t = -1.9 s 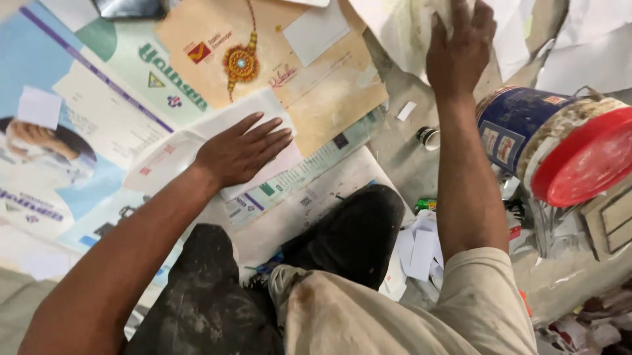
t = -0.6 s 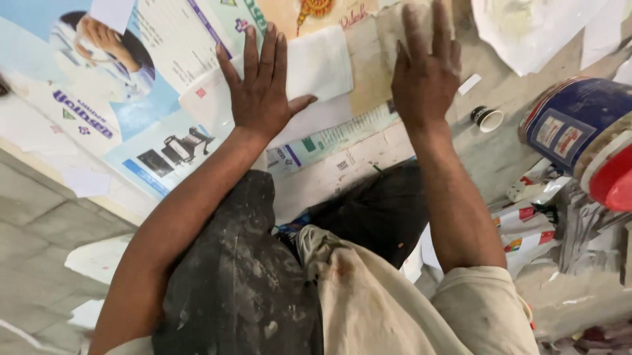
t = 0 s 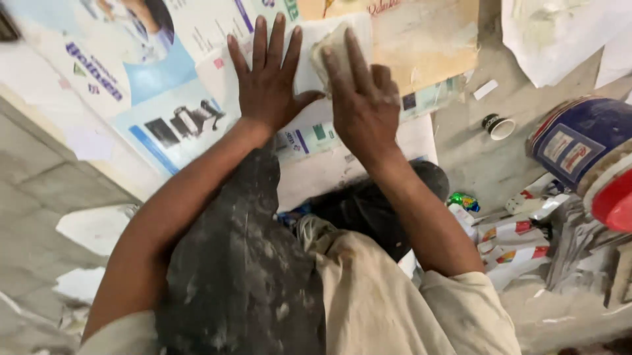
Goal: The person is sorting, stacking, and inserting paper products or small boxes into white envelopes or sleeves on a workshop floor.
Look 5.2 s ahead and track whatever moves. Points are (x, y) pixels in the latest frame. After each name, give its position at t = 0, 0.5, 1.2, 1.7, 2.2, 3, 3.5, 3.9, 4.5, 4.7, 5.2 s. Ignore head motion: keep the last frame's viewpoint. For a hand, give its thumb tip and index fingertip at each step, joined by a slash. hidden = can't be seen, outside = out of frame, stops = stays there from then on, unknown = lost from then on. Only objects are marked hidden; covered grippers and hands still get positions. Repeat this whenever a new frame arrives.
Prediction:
beige glue-stained block: (338, 59) (366, 64) (370, 61) (301, 79) (272, 84) (264, 92) (263, 88) (341, 50) outside stops
fanned stack of white envelopes: (276, 71) (256, 91) stops
left hand: (317, 96)/(293, 38) (309, 95)/(286, 33) (302, 102)/(252, 48) (302, 107)/(250, 46) (298, 108)/(250, 51) (297, 102)/(244, 39) (295, 104)/(246, 42) (297, 98)/(239, 37) (298, 96)/(238, 24) (296, 95)/(236, 22) (298, 82)/(236, 3)
right hand: (349, 87)/(338, 51) (371, 60)/(353, 31) (377, 55)/(364, 26) (341, 72)/(328, 42) (315, 84)/(289, 58) (312, 86)/(297, 63) (313, 88)/(293, 68) (435, 29)/outside (362, 94)/(364, 100) (356, 95)/(354, 85) (318, 60)/(322, 59)

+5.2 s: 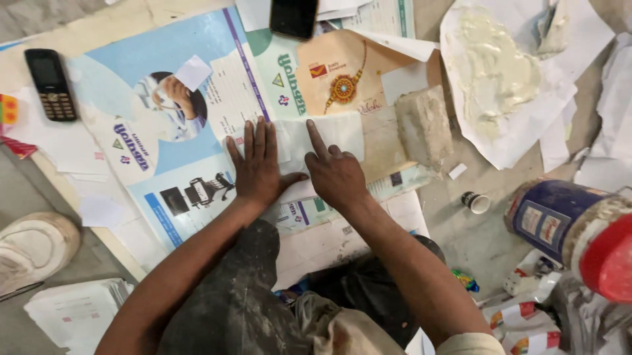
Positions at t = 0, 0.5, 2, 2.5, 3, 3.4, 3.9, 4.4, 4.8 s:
fanned stack of white envelopes: (294, 156) (294, 156) (261, 139) (257, 145) (104, 58) (75, 71) stops
fanned stack of white envelopes: (348, 143) (348, 143) (348, 143) (348, 143) (348, 143) (310, 134) (326, 139) (261, 165) (231, 177)
left hand: (305, 180)/(266, 127) (297, 163)/(252, 110) (260, 90)/(258, 72) (263, 109)/(265, 72) (93, 38)/outside (312, 113)/(314, 96) (321, 122)/(319, 117) (235, 151)/(240, 120) (232, 159)/(231, 140)
right hand: (323, 163)/(325, 163) (344, 135)/(344, 135) (391, 233)/(389, 226) unknown

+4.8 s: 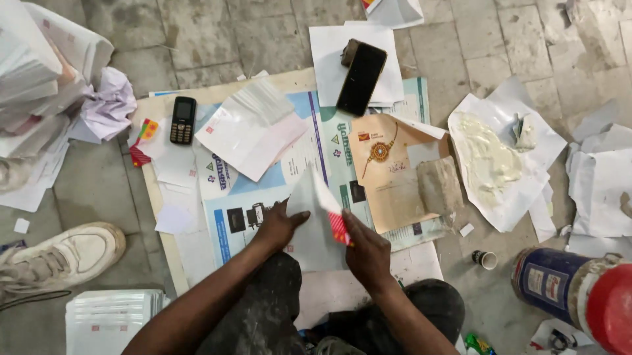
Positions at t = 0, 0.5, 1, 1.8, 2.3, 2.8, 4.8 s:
fanned stack of white envelopes: (321, 215) (332, 220) (318, 238) (314, 233) (312, 228) (316, 227) (310, 221)
left hand: (306, 220)/(302, 211) (315, 199)/(328, 190) (299, 247)/(312, 232) (291, 260)/(302, 238) (286, 245)/(299, 224) (293, 240)/(300, 223) (290, 231)/(301, 213)
right hand: (358, 229)/(354, 214) (338, 249)/(331, 254) (361, 241)/(357, 239) (367, 252)/(362, 252) (349, 233)/(354, 224) (349, 206)/(351, 207) unknown

